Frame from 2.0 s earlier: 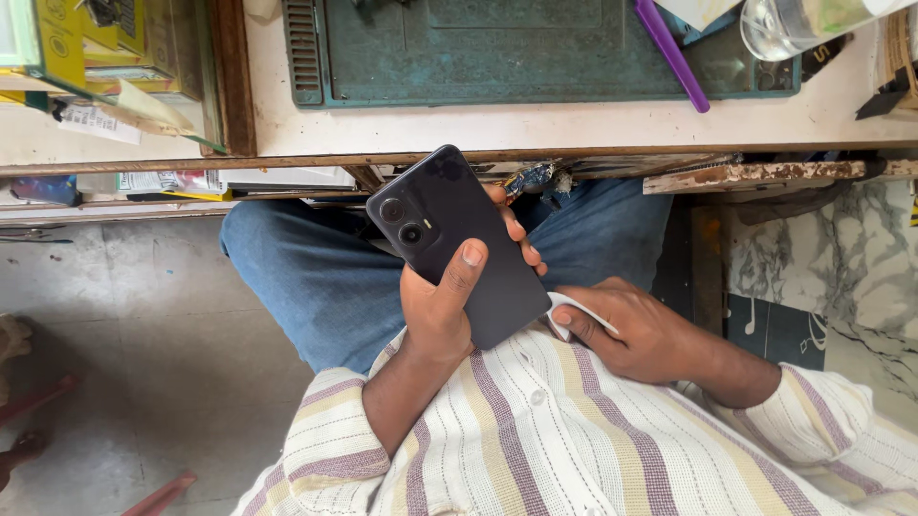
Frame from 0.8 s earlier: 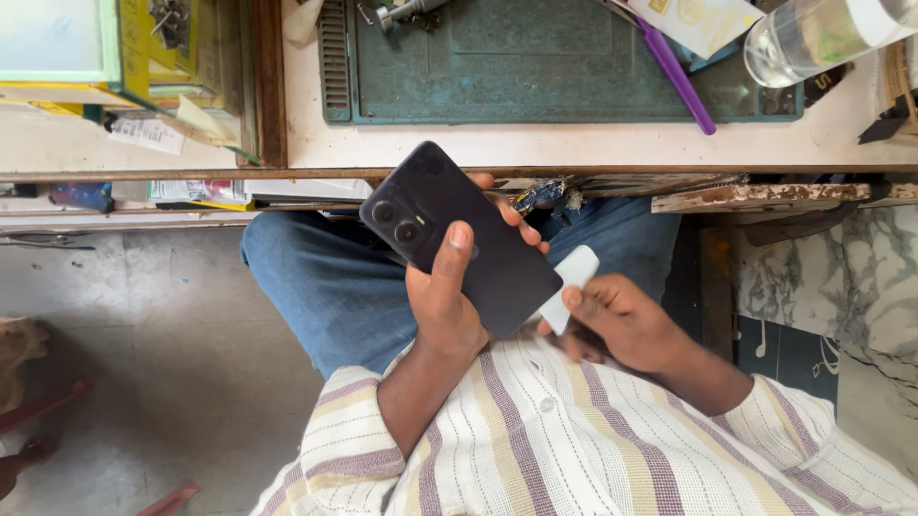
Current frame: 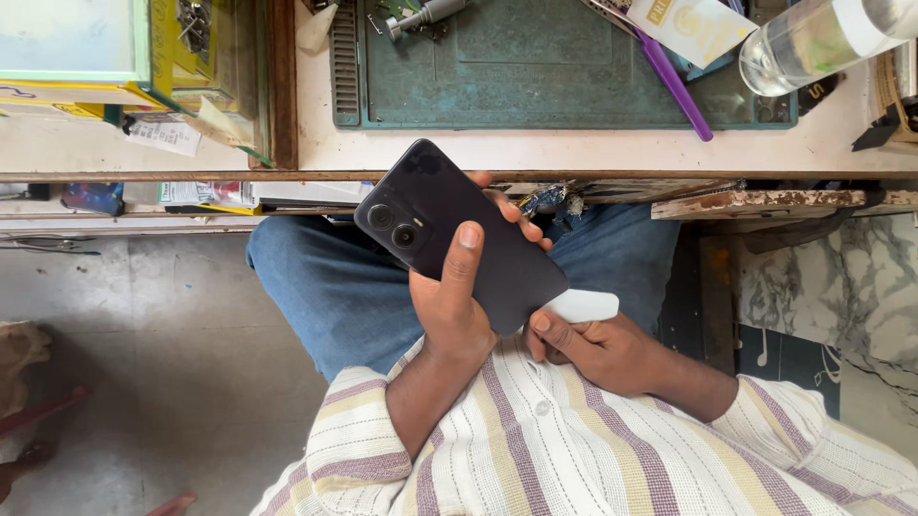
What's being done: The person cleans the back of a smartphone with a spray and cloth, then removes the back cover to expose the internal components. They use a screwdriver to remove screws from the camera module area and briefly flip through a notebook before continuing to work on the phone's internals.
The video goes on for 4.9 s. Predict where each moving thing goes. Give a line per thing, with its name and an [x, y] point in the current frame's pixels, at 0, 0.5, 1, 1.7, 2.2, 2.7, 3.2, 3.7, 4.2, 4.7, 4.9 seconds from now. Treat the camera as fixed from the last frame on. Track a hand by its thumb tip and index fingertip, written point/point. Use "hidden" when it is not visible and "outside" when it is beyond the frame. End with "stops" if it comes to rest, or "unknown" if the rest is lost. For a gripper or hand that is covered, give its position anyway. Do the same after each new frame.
dark smartphone: [460, 238] [451, 240] [465, 241] [448, 233] [447, 240] [459, 228] [446, 223] [498, 274] [532, 287] [526, 298] [525, 295]
dark phone back cover: [460, 238] [451, 240] [465, 241] [448, 233] [447, 240] [459, 228] [446, 223] [498, 279] [532, 287] [526, 298] [525, 295]
small white pry card: [581, 307] [564, 276] [556, 330] [554, 286] [536, 321] [525, 334] [513, 327] [617, 282] [600, 215] [595, 244] [596, 245]
left hand: [471, 228]/[480, 178] [452, 230]/[463, 178] [457, 226]/[484, 179] [455, 232]/[465, 171] [463, 230]/[471, 178] [472, 222]/[485, 170] [444, 236]/[465, 169] [387, 317]/[456, 251] [558, 286]/[508, 174] [546, 265]/[517, 217] [541, 264]/[520, 220]
right hand: [539, 316]/[539, 358] [562, 291]/[544, 316] [559, 332]/[553, 343] [546, 289]/[539, 317] [522, 321]/[537, 348] [508, 332]/[519, 363] [502, 316]/[504, 348] [594, 280]/[590, 281] [589, 224]/[603, 219] [584, 245]/[597, 239] [601, 237]/[601, 241]

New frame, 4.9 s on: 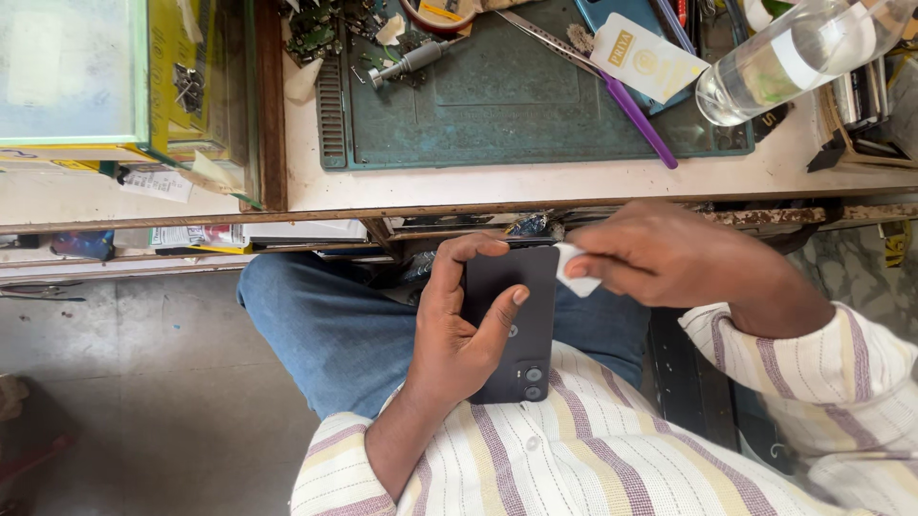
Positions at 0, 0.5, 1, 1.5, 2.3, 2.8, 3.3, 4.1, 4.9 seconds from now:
dark smartphone: [511, 322] [515, 321] [527, 321] [532, 307] [539, 314] [555, 316] [561, 333] [569, 345] [585, 342]
dark phone back cover: [511, 322] [519, 324] [535, 352] [574, 373] [593, 406] [580, 384] [573, 407] [604, 451] [606, 455]
small white pry card: [577, 269] [557, 260] hidden hidden hidden hidden hidden hidden hidden
left hand: [524, 291]/[501, 250] [530, 297]/[516, 240] [522, 269]/[584, 289] [508, 286]/[573, 279] [584, 299]/[582, 281] [581, 312]/[599, 306] [581, 326]/[592, 354] [610, 368]/[603, 371] [624, 357]/[617, 366]
right hand: [580, 262]/[581, 266] [561, 276]/[547, 246] [590, 326]/[582, 303] [647, 391]/[624, 363] [691, 461]/[658, 419] [647, 416]/[606, 373] [639, 442]/[588, 402] [656, 496]/[610, 459] [670, 502]/[617, 465]

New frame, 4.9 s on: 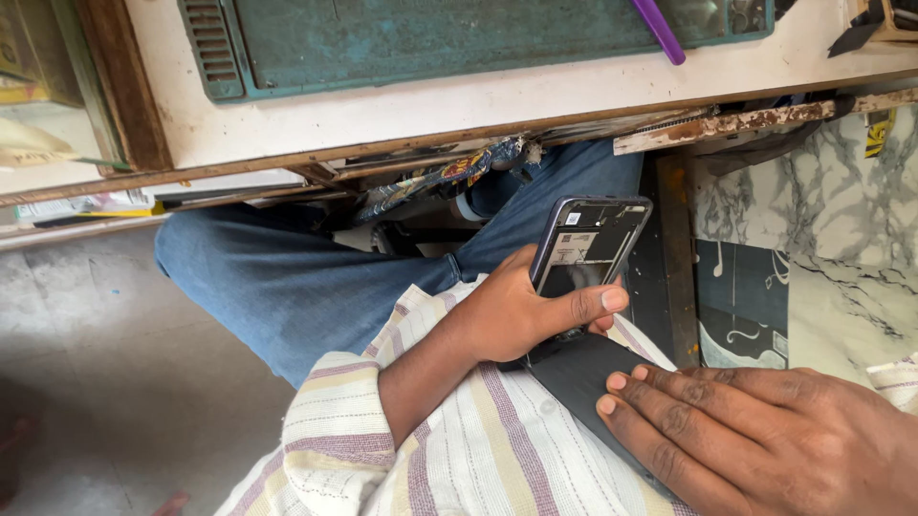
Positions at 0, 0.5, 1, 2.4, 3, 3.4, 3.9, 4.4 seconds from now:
dark smartphone: [574, 278] [565, 270] [556, 278] [541, 281] [591, 249] [594, 271] [614, 289] [616, 282]
dark phone back cover: [602, 398] [607, 402] [613, 412] [579, 401] [595, 370] [605, 353] [645, 367] [656, 374]
left hand: [621, 295]/[609, 300] [605, 276]/[607, 290] [602, 291]/[601, 289] [583, 301]/[591, 285] [561, 254]/[603, 280] [580, 271]/[609, 312] [621, 323]/[622, 340] [610, 343]/[628, 341]
right hand: [671, 440]/[615, 409] [688, 450]/[627, 408] [691, 462]/[636, 418] [648, 458]/[599, 401] [626, 350]/[610, 315] [591, 391]/[569, 356] [607, 418]/[587, 384] [634, 438]/[599, 400]

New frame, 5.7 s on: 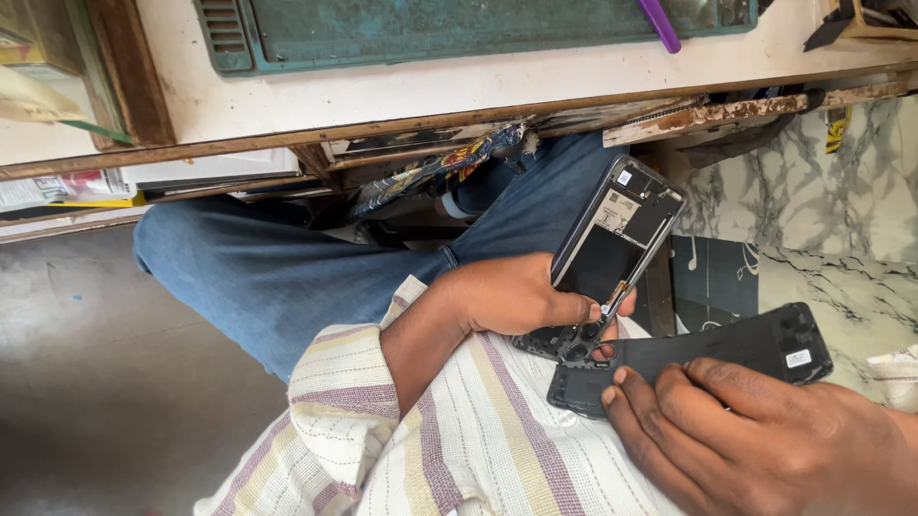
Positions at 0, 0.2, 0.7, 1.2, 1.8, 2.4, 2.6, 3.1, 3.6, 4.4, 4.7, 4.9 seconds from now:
dark smartphone: [602, 261] [601, 259] [592, 260] [575, 259] [547, 246] [507, 231] [491, 231] [484, 240] [469, 239] [469, 229] [463, 229] [470, 232]
dark phone back cover: [691, 363] [695, 367] [709, 380] [732, 423] [674, 248] [639, 151] [620, 152] [629, 127] hidden hidden outside outside
left hand: [600, 313]/[630, 310] [598, 315]/[629, 311] [590, 312]/[625, 305] [578, 308]/[607, 303] [560, 294]/[589, 283] [533, 270]/[555, 251] [517, 270]/[541, 245] [521, 298]/[537, 257] [480, 259]/[522, 246] [477, 240]/[524, 238] [463, 230]/[521, 241] [455, 216]/[528, 244]
right hand: [663, 432]/[626, 398] [667, 434]/[630, 400] [680, 445]/[640, 408] [693, 471]/[648, 432] [694, 221]/[683, 203] [662, 99]/[661, 71] [654, 88]/[643, 74] [679, 38]/[673, 24] unknown

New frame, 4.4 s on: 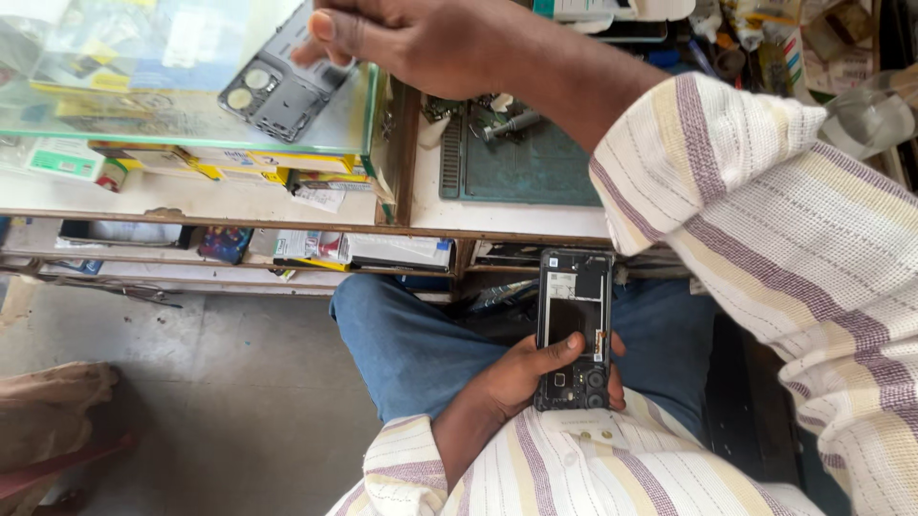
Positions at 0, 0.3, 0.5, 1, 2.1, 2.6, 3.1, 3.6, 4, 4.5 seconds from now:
dark smartphone: [574, 328] [569, 326] [574, 330] [581, 331] [589, 323] [602, 283] [588, 309] [589, 307] [590, 309] [603, 325]
dark phone back cover: [296, 69] [281, 131] stops
small white pry card: hidden hidden [716, 228] hidden [758, 78] stops
left hand: [579, 334]/[618, 347] [570, 323]/[614, 348] [565, 314]/[620, 351] [568, 306]/[624, 344] [544, 291]/[630, 358] [503, 262]/[561, 283] [522, 280]/[544, 278] [485, 262]/[544, 270] [499, 273]/[544, 284] [508, 291]/[534, 250]
right hand: [318, 32]/[322, 48] [500, 56]/[505, 38] [655, 211]/[635, 201] [656, 494]/[625, 439] [694, 241]/[676, 205] [663, 289]/[653, 271] [642, 331]/[624, 311] [638, 332]/[619, 318] [638, 331]/[617, 285] [660, 337]/[604, 308]

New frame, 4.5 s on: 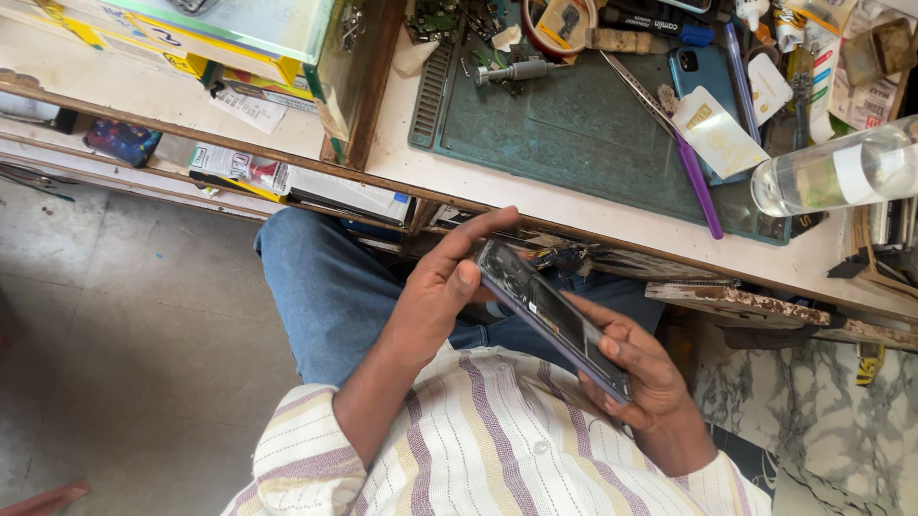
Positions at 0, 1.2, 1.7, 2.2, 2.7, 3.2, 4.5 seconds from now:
dark smartphone: [554, 318] [569, 310] [573, 306] [566, 305] [567, 299] [605, 181] [563, 161]
purple toothbrush: [694, 175] [694, 175] [694, 175] [694, 175] [694, 175] [694, 175] [781, 216]
left hand: [464, 271]/[500, 225] [573, 227]/[540, 256] [565, 213]/[574, 201] [543, 206]/[582, 210] [526, 214]/[556, 199] [432, 259]/[451, 248] [430, 280]/[439, 272]
right hand: [605, 339]/[555, 295] [623, 297]/[520, 315] [630, 292]/[529, 302] [626, 292]/[520, 315] [632, 287]/[515, 294] [594, 237]/[649, 148] [808, 261]/[805, 231]

